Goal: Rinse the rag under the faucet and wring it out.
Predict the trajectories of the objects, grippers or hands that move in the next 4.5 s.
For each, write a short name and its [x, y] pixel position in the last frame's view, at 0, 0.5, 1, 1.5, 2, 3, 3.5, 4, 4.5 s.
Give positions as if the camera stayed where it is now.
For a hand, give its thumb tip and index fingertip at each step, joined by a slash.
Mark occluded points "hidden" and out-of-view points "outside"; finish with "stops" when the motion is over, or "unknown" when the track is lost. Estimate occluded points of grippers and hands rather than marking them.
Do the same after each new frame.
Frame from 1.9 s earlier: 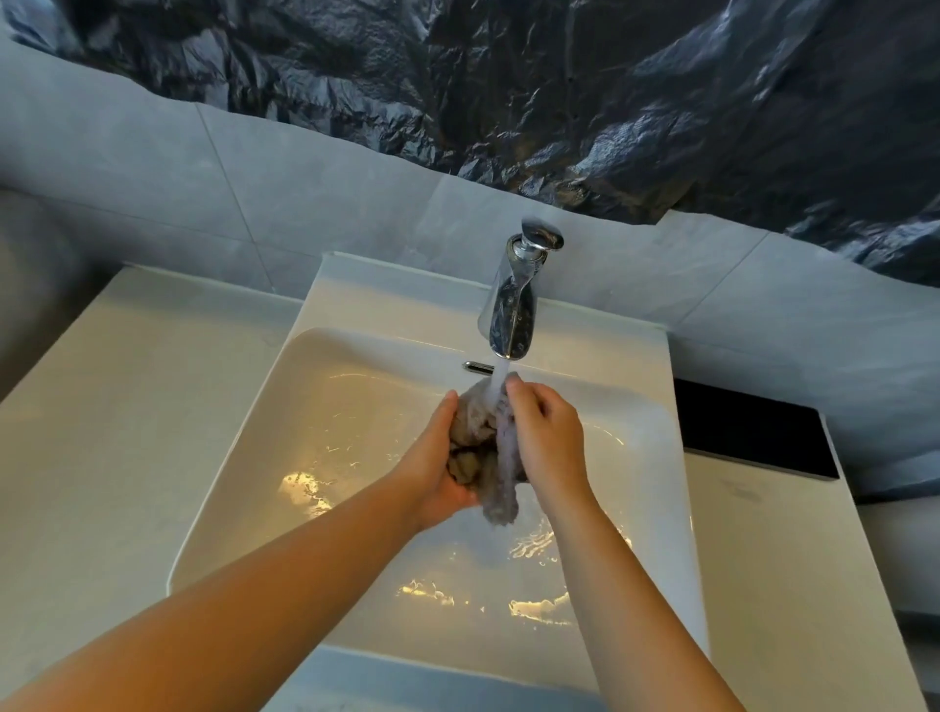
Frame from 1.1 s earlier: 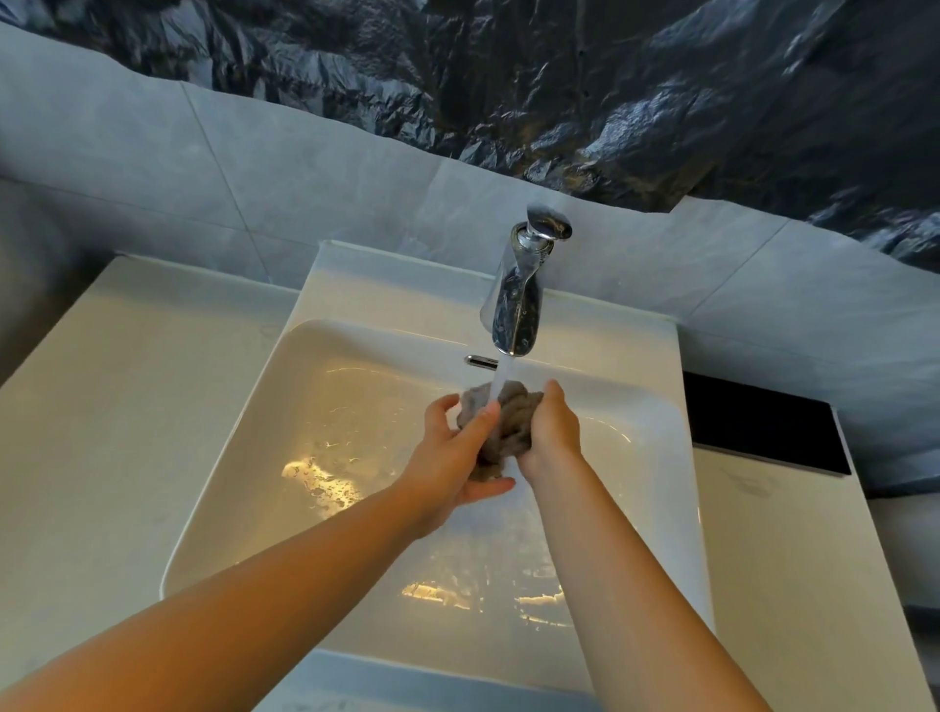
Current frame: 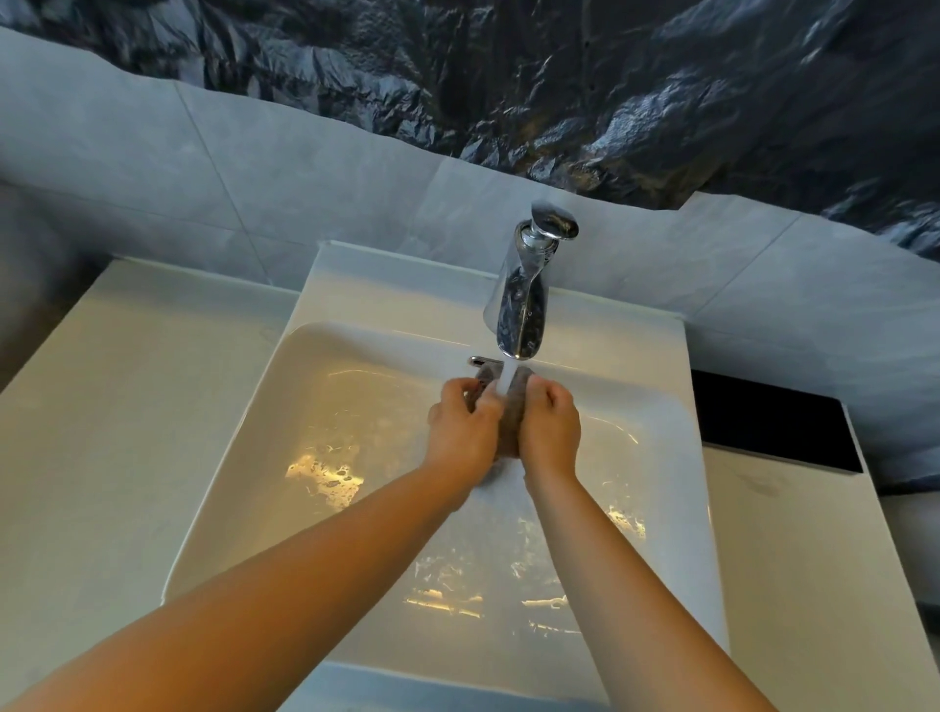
gray-brown rag: [508, 414] [492, 432] [433, 458] [396, 458] [384, 483] [455, 543] [365, 557] [383, 543] [415, 543]
chrome faucet lever: [554, 222] [554, 222] [554, 222] [546, 237] [544, 248] stops
left hand: [494, 380]/[480, 378] [481, 371]/[500, 401] [421, 397]/[421, 413] [370, 388]/[381, 402] [382, 424]/[387, 427] [380, 473]/[364, 488] [405, 431]/[397, 445] [387, 472]/[381, 456] [357, 454]/[364, 468]
right hand: [541, 375]/[523, 380] [518, 374]/[494, 384] [590, 310]/[597, 271] [517, 302]/[549, 230] [500, 429]/[486, 423] [526, 478]/[507, 480] [401, 500]/[397, 479] [490, 462]/[472, 495] [540, 484]/[522, 497]

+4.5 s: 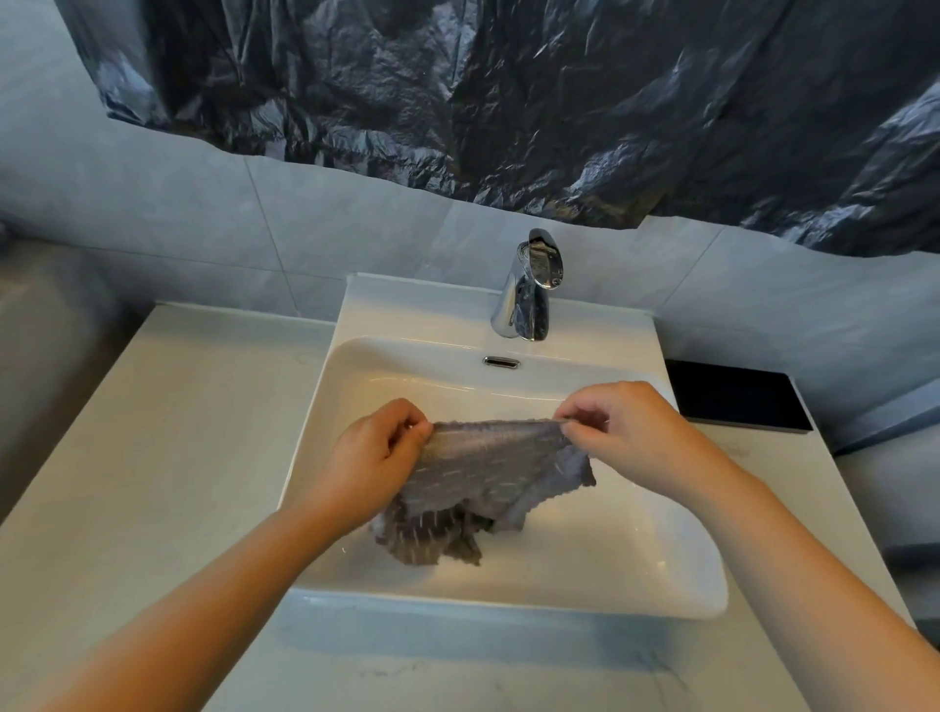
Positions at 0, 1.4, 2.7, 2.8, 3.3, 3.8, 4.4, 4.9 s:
gray-brown rag: [477, 479] [476, 492] [460, 445] [462, 421] [488, 329] [518, 380] [519, 383] [489, 375]
left hand: [427, 417]/[430, 431] [443, 442]/[437, 429] [439, 386]/[435, 387] [431, 350]/[432, 353] [435, 287]/[439, 268] [436, 305]/[458, 281] [466, 298]/[481, 287] [494, 318]/[507, 296]
right hand: [564, 426]/[553, 434] [553, 477]/[525, 459] [516, 429]/[523, 424] [514, 410]/[528, 415] [552, 289]/[563, 308] [558, 307]/[567, 319] [587, 304]/[588, 284] [540, 335]/[527, 311]

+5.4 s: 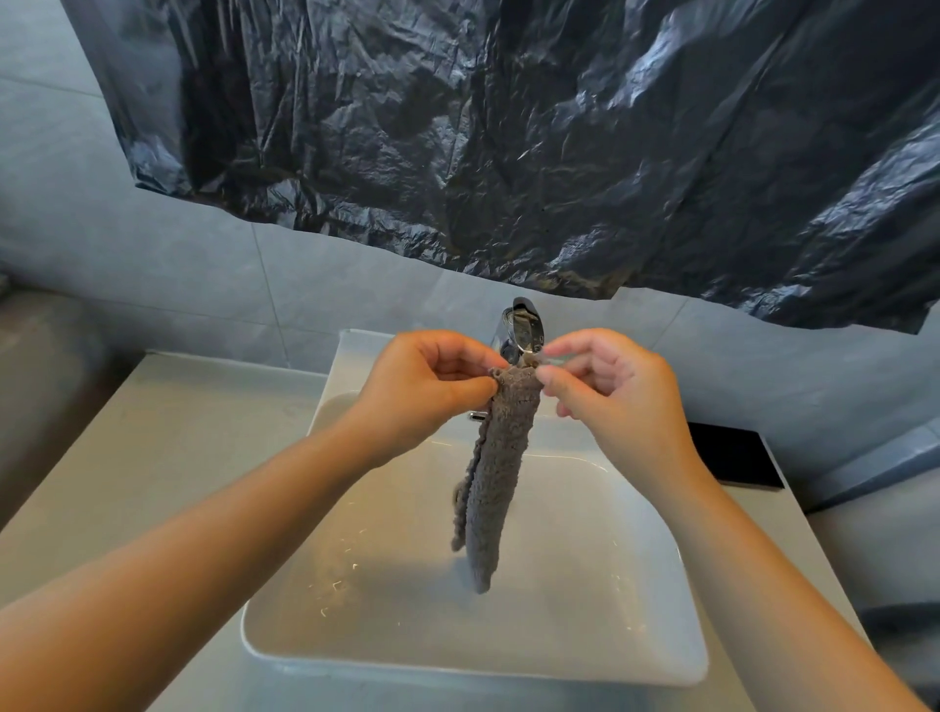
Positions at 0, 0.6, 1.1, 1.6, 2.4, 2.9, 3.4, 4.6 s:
gray-brown rag: [496, 470] [463, 442] [447, 433] [449, 461] [494, 479] [492, 463] [518, 462] [516, 444]
left hand: [487, 385]/[502, 373] [387, 349]/[386, 343] [424, 425]/[460, 416] [469, 469]/[483, 476] [491, 508]/[475, 483] [506, 470]/[498, 484] [535, 486]/[524, 510] [513, 439]/[508, 448]
right hand: [540, 369]/[541, 353] [483, 442]/[482, 418] [470, 385]/[470, 328] [492, 390]/[493, 402] [514, 428]/[530, 464] [561, 429]/[545, 410] [575, 413]/[545, 439] [558, 444]/[550, 404]

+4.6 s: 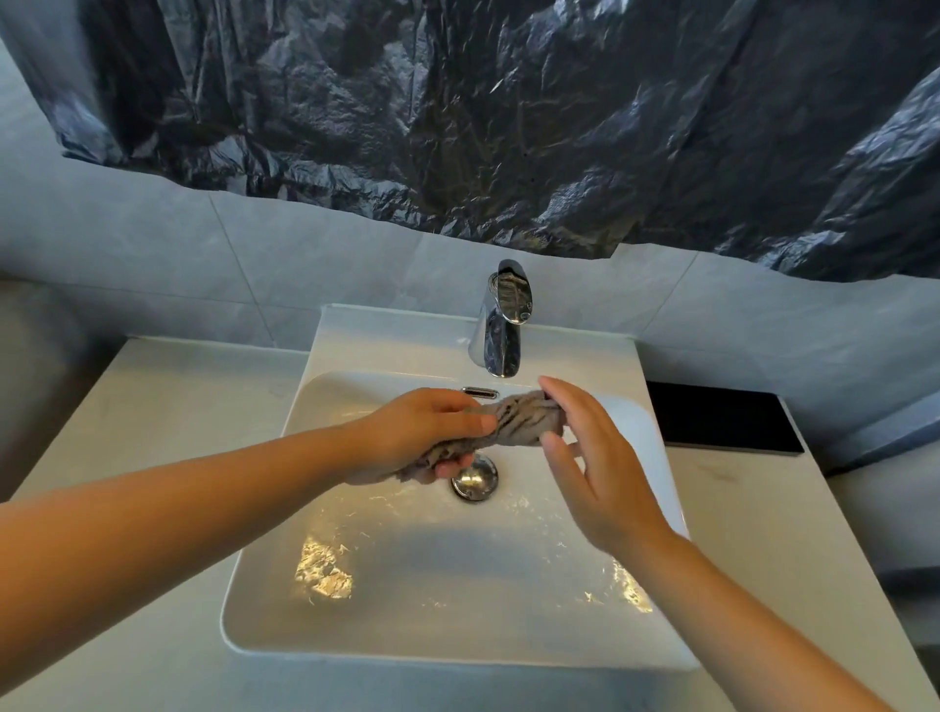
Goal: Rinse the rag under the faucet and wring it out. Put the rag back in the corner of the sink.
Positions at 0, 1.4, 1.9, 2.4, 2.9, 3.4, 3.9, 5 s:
gray-brown rag: [499, 426] [508, 465] [508, 465] [504, 462] [506, 469] [549, 532] [779, 597] outside
left hand: [495, 421]/[493, 429] [500, 473]/[493, 450] [497, 472]/[492, 445] [496, 470]/[491, 435] [510, 495]/[489, 473] [517, 510]/[543, 549] [733, 580]/[732, 618] outside/[939, 631]
right hand: [545, 425]/[537, 379] [519, 439]/[521, 470] [516, 451]/[518, 477] [504, 457]/[514, 484] [529, 432]/[525, 453] [621, 536]/[615, 494] [887, 587]/[833, 558] outside

